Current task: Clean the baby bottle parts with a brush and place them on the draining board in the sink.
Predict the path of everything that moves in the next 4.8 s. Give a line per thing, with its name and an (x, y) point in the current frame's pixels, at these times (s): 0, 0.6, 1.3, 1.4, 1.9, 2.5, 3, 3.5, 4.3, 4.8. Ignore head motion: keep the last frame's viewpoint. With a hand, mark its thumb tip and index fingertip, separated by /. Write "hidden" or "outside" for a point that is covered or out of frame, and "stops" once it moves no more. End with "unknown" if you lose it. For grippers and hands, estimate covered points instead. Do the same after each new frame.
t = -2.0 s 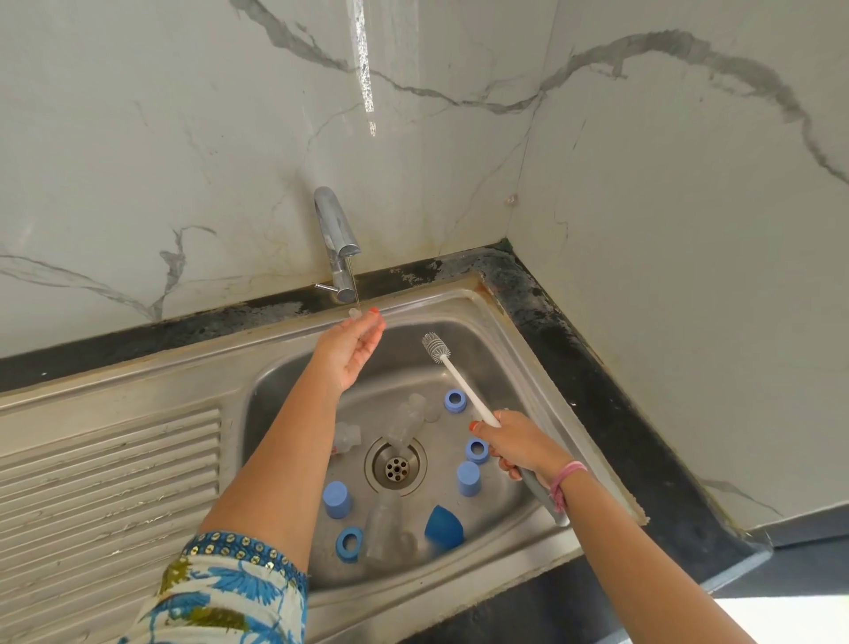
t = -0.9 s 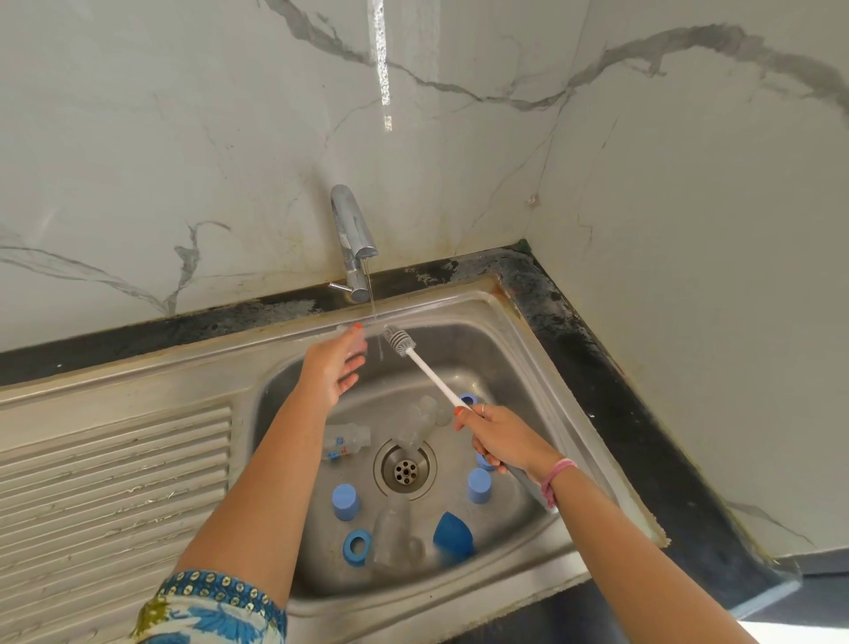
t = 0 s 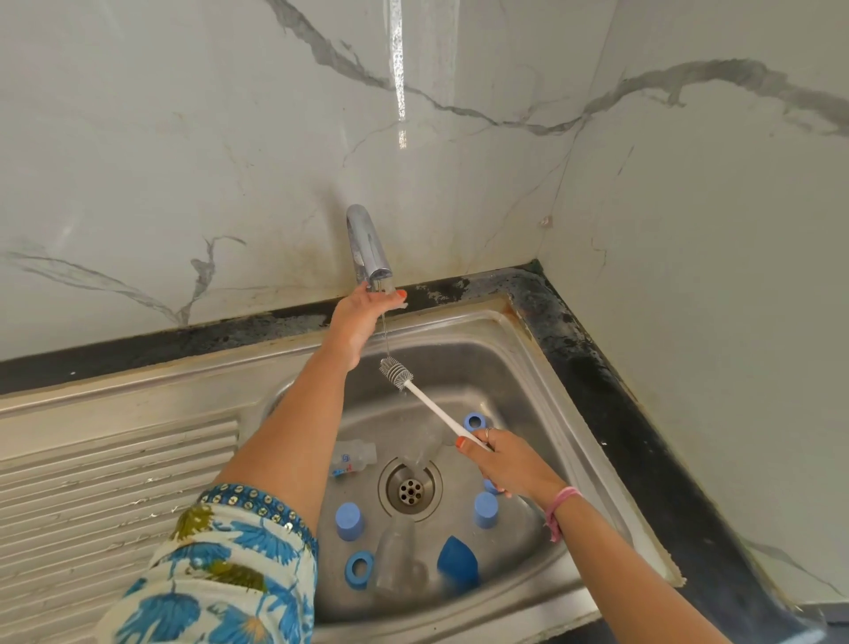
white and grey bottle brush: (464, 433) (487, 446) (441, 484) (418, 489) (257, 598) (261, 605) (370, 555) (495, 464) (524, 410) (524, 410)
clear bottle nipple: (397, 303) (357, 376) (275, 462) (243, 483) outside outside outside outside hidden hidden
left hand: (408, 296)/(407, 300) (372, 384)/(358, 375) (280, 458)/(281, 465) (254, 485)/(242, 485) outside outside (56, 603)/(31, 564) (354, 481)/(352, 461) (504, 480)/(491, 473) (499, 478)/(484, 474)
right hand: (458, 437)/(475, 461) (483, 449)/(492, 446) (437, 488)/(452, 483) (414, 499)/(434, 501) (253, 601)/(249, 639) (249, 613)/(251, 635) (360, 557)/(358, 588) (493, 479)/(497, 486) (518, 417)/(535, 432) (519, 416)/(533, 429)

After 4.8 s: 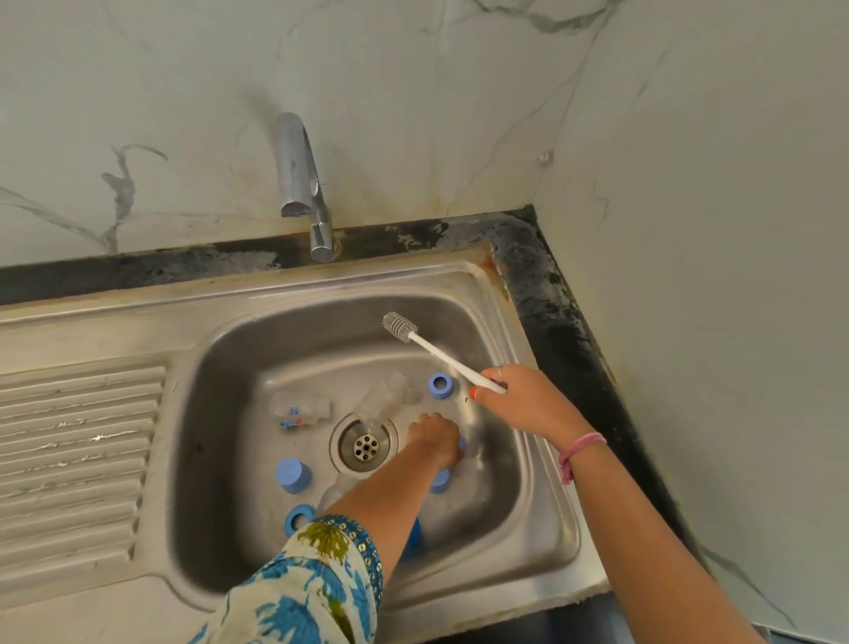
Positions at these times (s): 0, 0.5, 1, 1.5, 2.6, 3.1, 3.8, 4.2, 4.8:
white and grey bottle brush: (483, 382) (478, 380) (454, 391) (448, 401) (448, 406) (450, 406) (454, 392) (445, 367) (401, 389)
light blue screw ring: (460, 445) (379, 342) (312, 281) (340, 290) (332, 290) (315, 276) (332, 285) (340, 291) (346, 285)
chrome tap lever: (320, 238) (320, 238) (302, 250) (288, 257) stops
left hand: (456, 445)/(442, 438) (395, 351)/(370, 305) (327, 286)/(285, 231) (325, 271)/(355, 277) (324, 279)/(353, 274) (302, 260)/(334, 252) (317, 259)/(340, 282) (339, 275)/(351, 284) (344, 263)/(345, 280)
right hand: (475, 389)/(490, 404) (466, 384)/(477, 398) (440, 396)/(447, 414) (435, 404)/(447, 423) (439, 410)/(439, 420) (440, 413)/(443, 423) (450, 395)/(441, 392) (446, 386)/(447, 349) (402, 393)/(393, 388)

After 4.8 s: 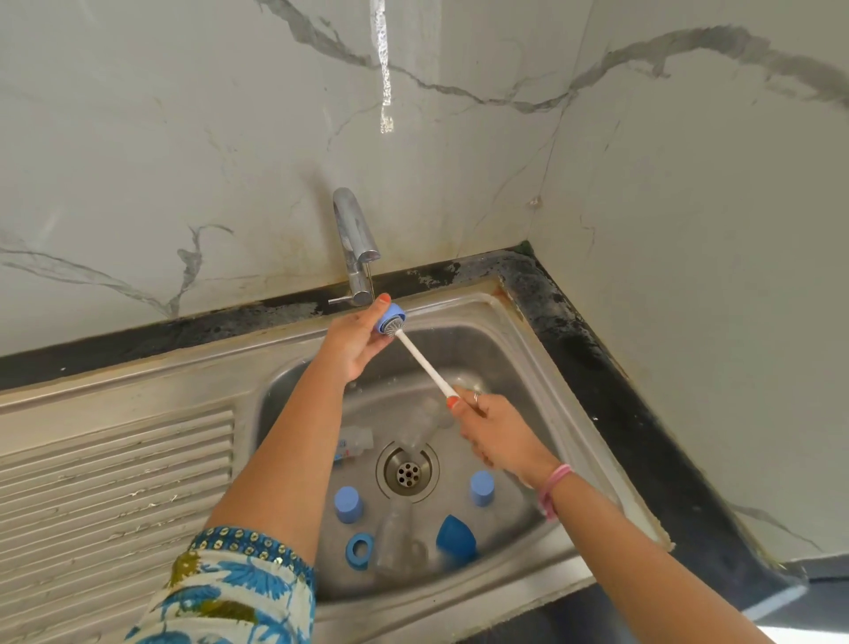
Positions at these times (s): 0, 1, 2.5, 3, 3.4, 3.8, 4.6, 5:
white and grey bottle brush: (454, 397) (443, 422) (463, 392) (459, 389) (472, 368) (460, 388) (447, 391) (462, 388)
light blue screw ring: (390, 319) (376, 305) (386, 318) (385, 318) (382, 320) (387, 314) (378, 312) (395, 320)
left hand: (389, 300)/(388, 315) (381, 276)/(390, 288) (396, 295)/(393, 306) (396, 296)/(391, 308) (391, 293)/(389, 305) (380, 296)/(393, 306) (383, 286)/(387, 296) (399, 297)/(400, 311)
right hand: (456, 399)/(444, 399) (434, 403)/(405, 401) (463, 392)/(455, 383) (462, 387)/(445, 365) (497, 393)/(465, 351) (462, 387)/(445, 390) (447, 390)/(430, 387) (462, 388)/(454, 387)

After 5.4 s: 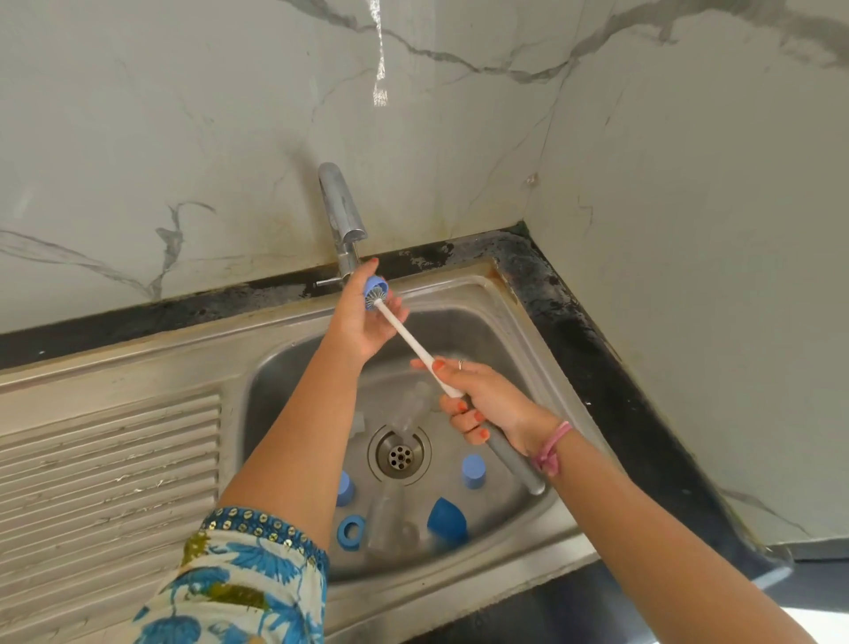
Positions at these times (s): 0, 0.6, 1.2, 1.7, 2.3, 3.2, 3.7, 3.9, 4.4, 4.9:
white and grey bottle brush: (448, 386) (452, 401) (462, 400) (471, 378) (477, 397) (198, 507) (232, 490) (263, 481) (444, 446) (531, 425)
light blue screw ring: (375, 289) (348, 304) (371, 301) (361, 350) (348, 418) (11, 626) outside outside outside outside
chrome tap lever: (329, 281) (329, 281) (343, 267) stops
left hand: (383, 262)/(387, 280) (355, 277)/(356, 289) (384, 287)/(355, 264) (378, 326)/(350, 303) (353, 444)/(340, 384) outside outside (42, 614)/(22, 561) (303, 505)/(298, 466) (393, 493)/(387, 475)
right hand: (437, 369)/(414, 369) (442, 388)/(418, 391) (453, 386)/(438, 394) (466, 379)/(453, 381) (474, 403)/(465, 405) (185, 512)/(187, 488) (217, 494)/(219, 471) (250, 487)/(254, 464) (438, 455)/(431, 429) (529, 433)/(510, 420)

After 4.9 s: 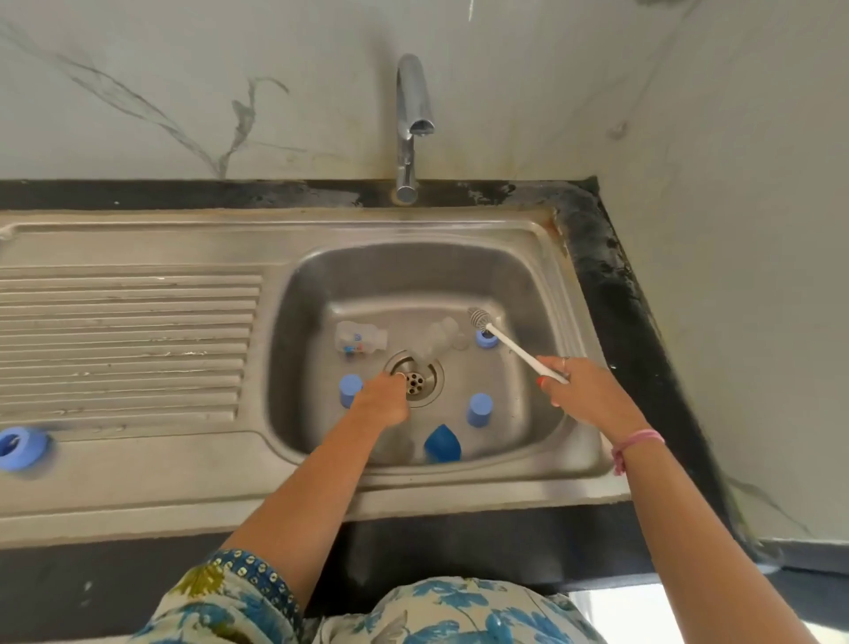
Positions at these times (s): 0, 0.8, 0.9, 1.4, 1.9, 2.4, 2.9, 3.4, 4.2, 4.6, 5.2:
white and grey bottle brush: (548, 373) (523, 347) (525, 347) (518, 335) (506, 313) (511, 321) (519, 327) (524, 326) (528, 333) (521, 329) (481, 321)
clear plain baby bottle: (395, 438) (413, 384) (414, 375) (410, 272) (409, 236) (387, 262) (400, 244) (411, 231) (414, 230) (414, 225) (420, 234)
chrome tap lever: (406, 179) (406, 179) (406, 179) (406, 179) (404, 169) (381, 183) stops
left hand: (399, 405)/(397, 390) (421, 395)/(401, 380) (424, 373)/(408, 359) (429, 245)/(405, 202) (431, 199)/(416, 160) (388, 232)/(371, 240) (378, 227)/(406, 249) (394, 227)/(415, 241) (409, 214)/(393, 209) (397, 196)/(388, 215) (419, 184)/(426, 213)
right hand: (545, 379)/(528, 364) (515, 349)/(505, 333) (519, 348)/(507, 332) (509, 333)/(500, 319) (497, 313)/(487, 306) (503, 318)/(496, 303) (513, 324)/(507, 309) (517, 323)/(514, 309) (519, 330)/(513, 315) (514, 328)/(505, 311) (483, 326)/(473, 294)

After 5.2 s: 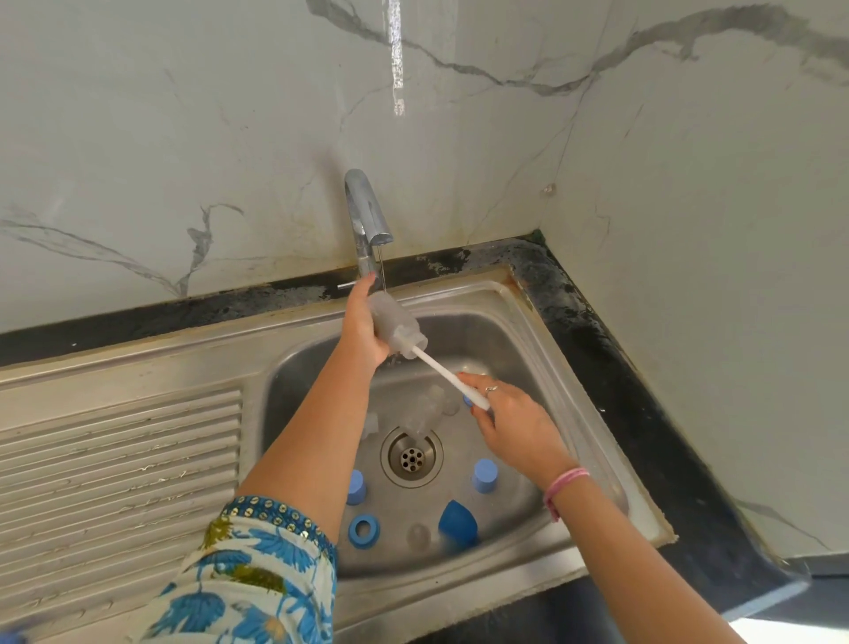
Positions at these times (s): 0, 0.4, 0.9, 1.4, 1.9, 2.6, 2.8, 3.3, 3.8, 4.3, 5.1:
white and grey bottle brush: (471, 396) (460, 402) (445, 406) (446, 399) (448, 401) (448, 401) (459, 392) (450, 397) (486, 349) (466, 382) (482, 363)
clear plain baby bottle: (395, 324) (403, 304) (384, 312) (378, 305) (379, 312) (370, 304) (388, 299) (368, 295) (357, 294) (359, 282) (358, 281)
left hand: (384, 277)/(395, 300) (385, 277)/(405, 298) (372, 281)/(391, 294) (360, 274)/(376, 282) (378, 280)/(388, 291) (346, 271)/(379, 281) (360, 276)/(386, 292) (357, 262)/(366, 270) (363, 261)/(350, 287) (364, 258)/(360, 273) (367, 250)/(345, 267)
right hand: (474, 401)/(457, 371) (457, 393)/(432, 389) (442, 393)/(426, 392) (444, 384)/(417, 381) (448, 393)/(434, 385) (445, 390)/(414, 390) (454, 386)/(435, 381) (441, 387)/(404, 389) (515, 373)/(481, 331) (467, 386)/(446, 378) (512, 396)/(483, 346)

